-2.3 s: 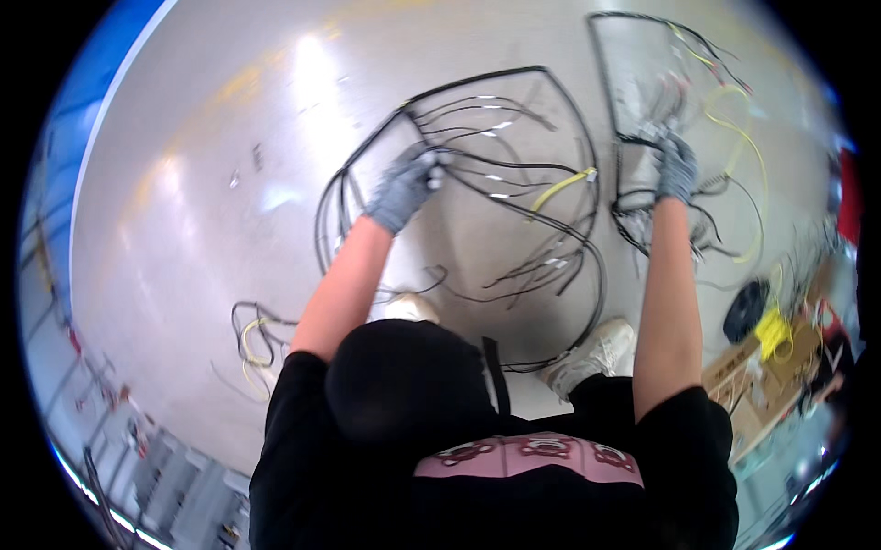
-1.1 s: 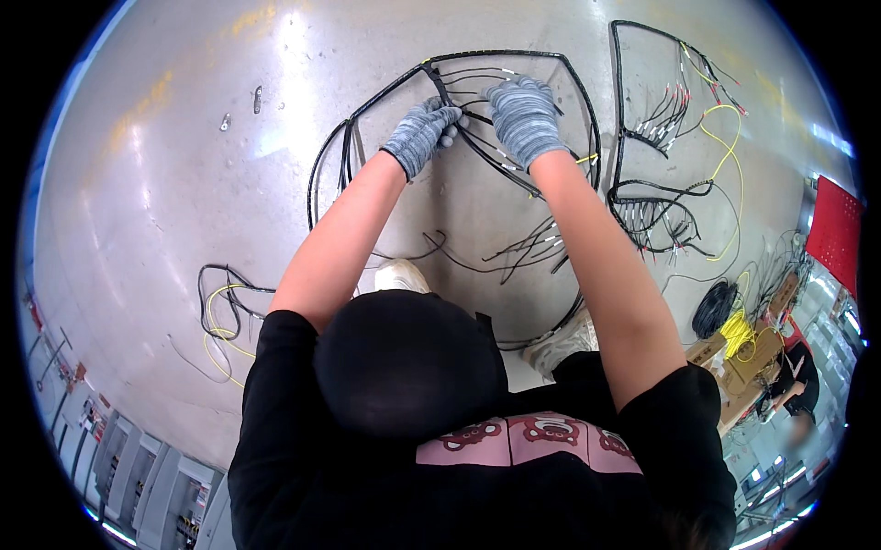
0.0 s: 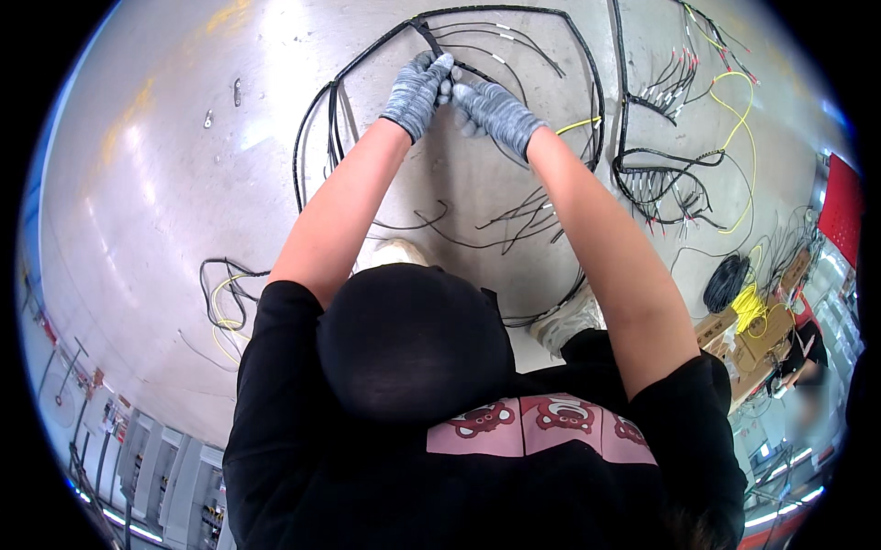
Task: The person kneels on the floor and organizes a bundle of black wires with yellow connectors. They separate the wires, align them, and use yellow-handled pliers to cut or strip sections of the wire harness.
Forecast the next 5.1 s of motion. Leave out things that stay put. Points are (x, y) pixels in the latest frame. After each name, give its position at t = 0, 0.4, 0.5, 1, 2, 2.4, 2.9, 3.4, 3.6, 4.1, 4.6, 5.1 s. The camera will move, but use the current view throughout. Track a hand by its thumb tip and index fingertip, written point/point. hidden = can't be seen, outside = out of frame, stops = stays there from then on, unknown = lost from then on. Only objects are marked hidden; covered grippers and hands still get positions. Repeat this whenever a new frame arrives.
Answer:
black wire harness: (458, 71) (463, 67) (464, 66) (458, 92) (466, 88) (475, 92) (480, 89) (475, 77) (468, 74) (476, 91) (479, 93) (468, 85)
left hand: (449, 58)/(453, 62) (456, 54)/(458, 57) (454, 48)/(455, 50) (445, 46)/(446, 52) (437, 31)/(440, 36) (436, 29)/(440, 36) (439, 29)/(441, 35) (446, 38)/(454, 43) (448, 42)/(460, 46) (472, 78)/(477, 75) (472, 81)/(474, 73) (462, 80)/(455, 77)
right hand: (454, 92)/(452, 107) (457, 83)/(450, 101) (460, 83)/(454, 98) (584, 231)/(592, 223) (577, 280)/(579, 287) (553, 279)/(561, 286) (569, 286)/(567, 281) (720, 181)/(694, 177) (682, 155)/(674, 151) (578, 109)/(574, 110) (559, 148)/(547, 142) (500, 149)/(490, 129)

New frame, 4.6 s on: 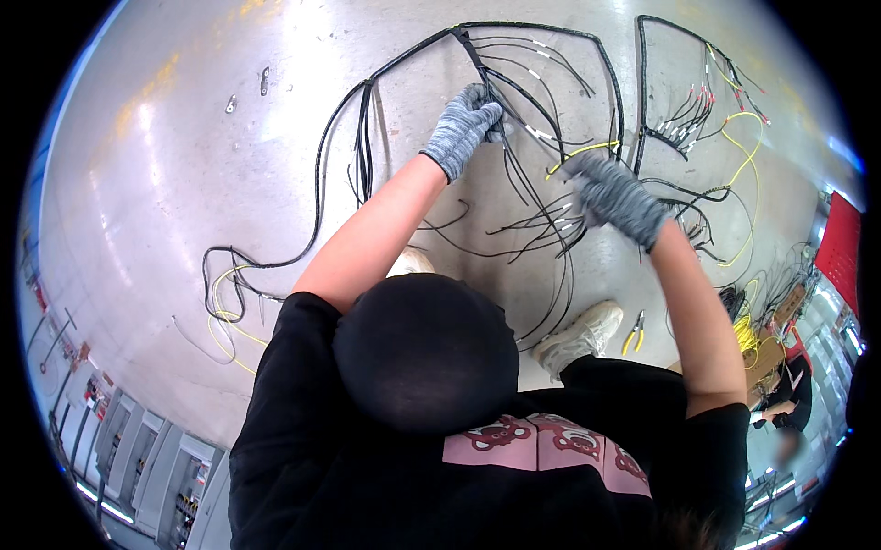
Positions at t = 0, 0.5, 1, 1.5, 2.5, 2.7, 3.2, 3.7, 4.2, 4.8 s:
black wire harness: (504, 121) (492, 111) (492, 109) (484, 115) (473, 106) (472, 105) (486, 109) (474, 106) (463, 101) (489, 109)
left hand: (497, 108)/(499, 100) (487, 106)/(480, 102) (505, 116)/(492, 113) (483, 90)/(482, 92) (470, 86)/(467, 86) (471, 82)/(468, 83) (463, 81)/(465, 82) stops
right hand: (576, 182)/(564, 175) (518, 177)/(509, 157) (490, 171)/(493, 148) (542, 151)/(540, 142) (606, 251)/(599, 245) (618, 228)/(615, 218) (567, 288)/(564, 265) (538, 339)/(537, 333) (610, 263)/(614, 264) (670, 260)/(668, 251)

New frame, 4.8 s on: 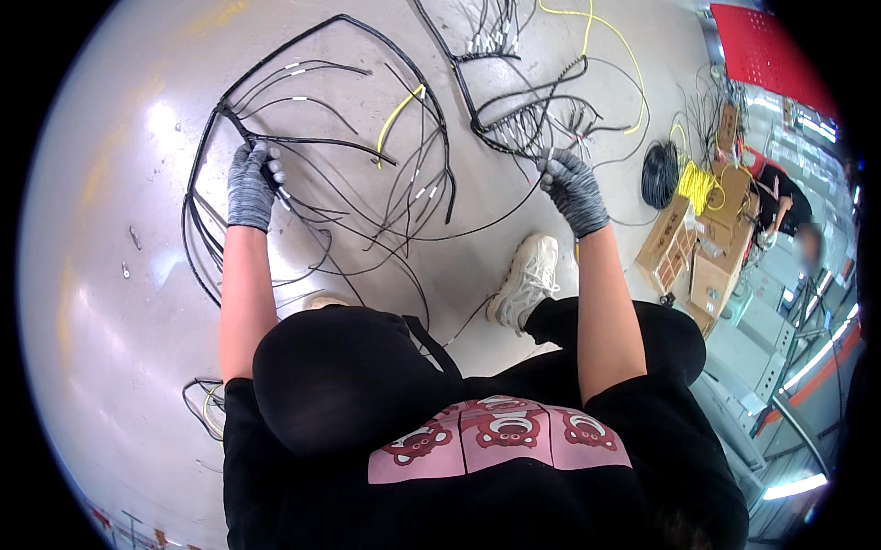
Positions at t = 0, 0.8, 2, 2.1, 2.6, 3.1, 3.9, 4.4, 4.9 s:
black wire harness: (286, 151) (274, 144) (274, 146) (274, 146) (275, 144) (276, 145) (285, 155) (288, 171) (286, 172)
right hand: (551, 162)/(544, 155) (283, 131)/(283, 129) (272, 136)/(273, 124) (271, 137)/(271, 124) (274, 123)/(266, 123) (285, 140)/(287, 142) (281, 163)/(290, 162) (308, 177)/(311, 182) (311, 190)/(311, 189)

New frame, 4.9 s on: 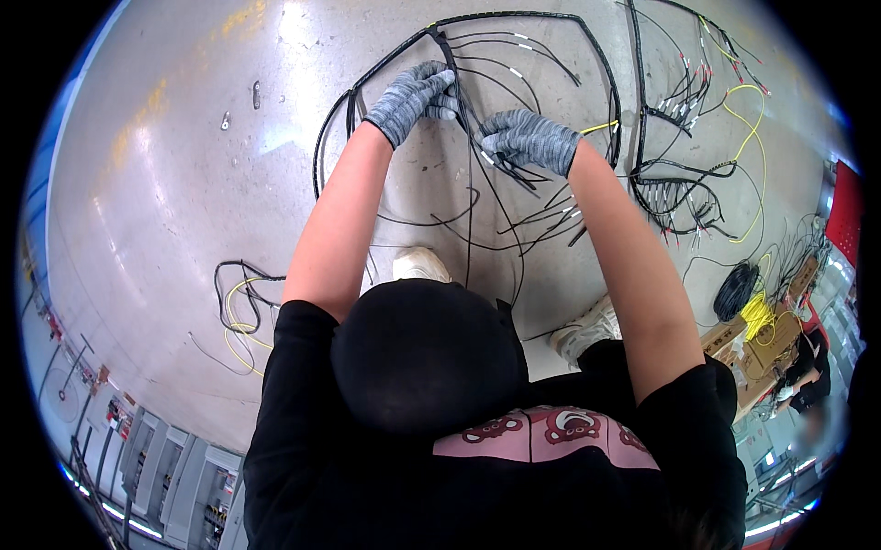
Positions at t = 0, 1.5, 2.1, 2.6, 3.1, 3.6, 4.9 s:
left hand: (454, 76)/(457, 78) (458, 98)/(462, 77) (450, 97)/(452, 80) (453, 101)/(452, 82) (455, 103)/(455, 85) (459, 106)/(458, 87) (462, 93)/(463, 103)
right hand: (484, 144)/(480, 142) (471, 107)/(483, 104) (454, 106)/(478, 102) (461, 104)/(476, 97) (461, 98)/(467, 103) (461, 94)/(476, 81) (464, 114)/(474, 105)

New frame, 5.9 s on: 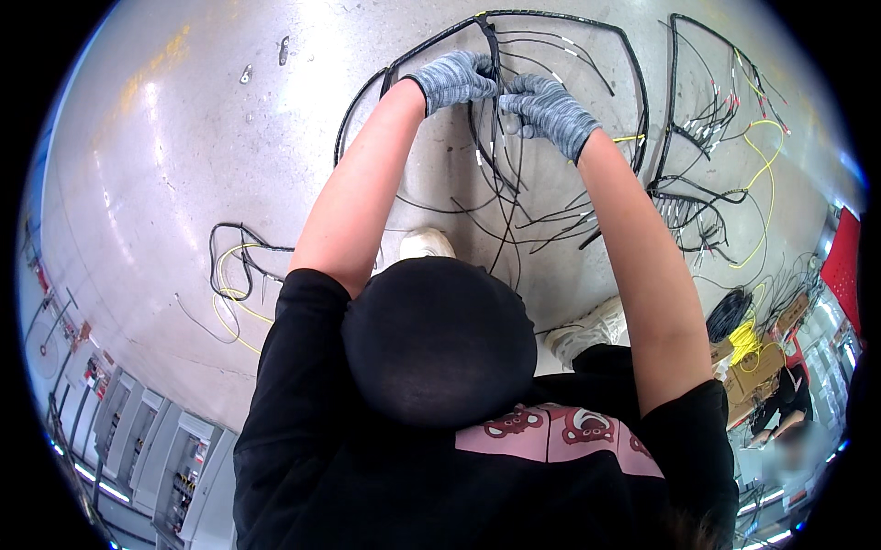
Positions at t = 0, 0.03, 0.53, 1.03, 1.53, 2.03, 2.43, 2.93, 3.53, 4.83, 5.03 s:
left hand: (495, 90)/(497, 77) (495, 90)/(496, 79) (503, 94)/(497, 86) (497, 79)/(488, 72) (502, 86)/(503, 81) (497, 86)/(495, 70) (499, 100)/(498, 86) (488, 91)/(485, 81) (495, 103)/(487, 89) (494, 106)/(503, 96) (498, 110)/(506, 107)
right hand: (503, 100)/(504, 98) (504, 98)/(503, 97) (496, 108)/(501, 106) (519, 127)/(522, 122) (503, 115)/(507, 109) (526, 82)/(511, 70) (536, 84)/(519, 79) (493, 82)/(496, 97) (494, 83)/(490, 92) (496, 103)/(493, 110) (481, 105)/(482, 121)

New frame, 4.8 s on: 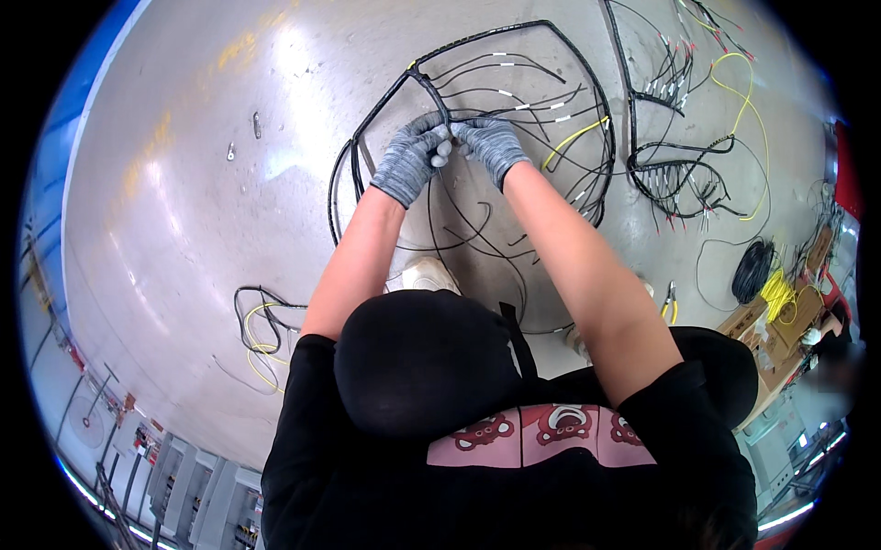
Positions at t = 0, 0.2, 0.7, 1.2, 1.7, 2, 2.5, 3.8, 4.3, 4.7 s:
black wire harness: (449, 129) (438, 126) (432, 135) (435, 139) (437, 138) (436, 137) (436, 136) (434, 109) (445, 107) (433, 111)
left hand: (446, 131)/(454, 118) (447, 135)/(456, 129) (427, 135)/(432, 130) (431, 133)/(441, 126) (435, 132)/(447, 122) (432, 133)/(444, 122) (438, 136)/(446, 124) (413, 70)/(421, 67) (418, 76)/(424, 73) (405, 82)/(411, 79)
right hand: (450, 126)/(451, 133) (435, 132)/(444, 146) (430, 138)/(432, 149) (432, 145)/(430, 144) (427, 141)/(429, 145) (428, 140)/(432, 136) (443, 142)/(445, 133) (520, 236)/(520, 235) (564, 264)/(564, 266) (578, 280)/(575, 280)

